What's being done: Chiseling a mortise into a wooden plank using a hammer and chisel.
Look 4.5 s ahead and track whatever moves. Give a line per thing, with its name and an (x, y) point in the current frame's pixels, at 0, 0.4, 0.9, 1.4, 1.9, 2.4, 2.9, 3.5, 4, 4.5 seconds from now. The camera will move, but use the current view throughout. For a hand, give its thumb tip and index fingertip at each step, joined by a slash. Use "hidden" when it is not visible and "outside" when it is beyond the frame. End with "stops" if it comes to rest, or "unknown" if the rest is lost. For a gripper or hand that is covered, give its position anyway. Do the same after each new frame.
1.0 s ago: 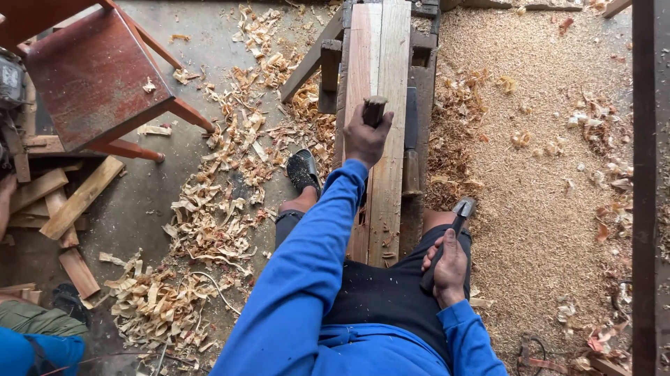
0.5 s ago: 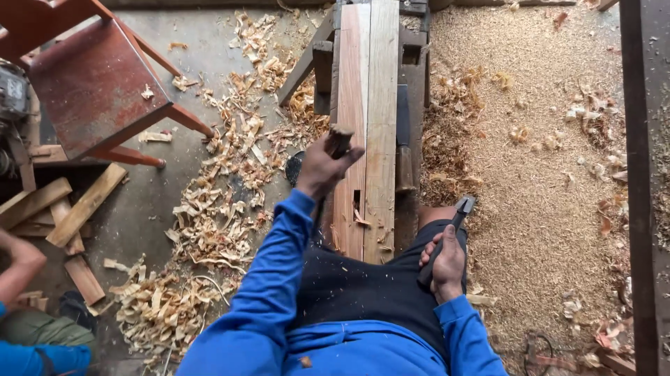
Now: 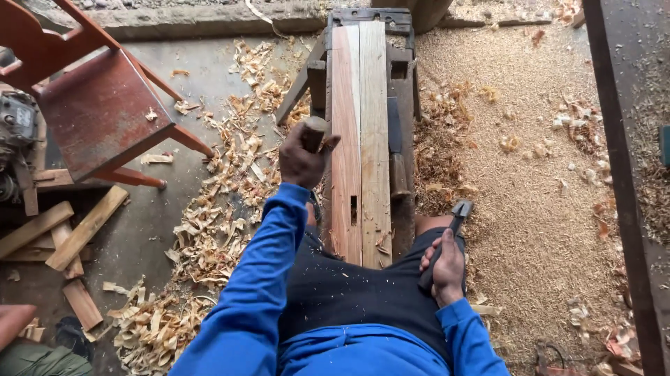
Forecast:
wooden-handled chisel: (312, 140) (366, 164) (371, 165) (372, 165) (366, 144) (363, 169) (389, 151) (359, 163) (366, 150) (348, 134)
claw hammer: (445, 241) (434, 235) (519, 188) (454, 172) (430, 220) (430, 224) (467, 153) (404, 167) (417, 178) (444, 231)
left hand: (341, 139)/(326, 129) (390, 162)/(379, 155) (392, 163)/(382, 155) (389, 170)/(379, 157) (389, 147)/(374, 139) (388, 165)/(375, 161) (403, 159)/(397, 142) (384, 162)/(379, 150) (384, 158)/(377, 147) (370, 111)/(356, 106)
right hand: (451, 229)/(436, 241) (436, 231)/(424, 243) (480, 207)/(461, 204) (427, 202)/(429, 191) (416, 247)/(411, 253) (421, 243)/(415, 252) (449, 190)/(442, 186) (408, 194)/(424, 191) (407, 211)/(419, 211) (434, 244)/(428, 260)

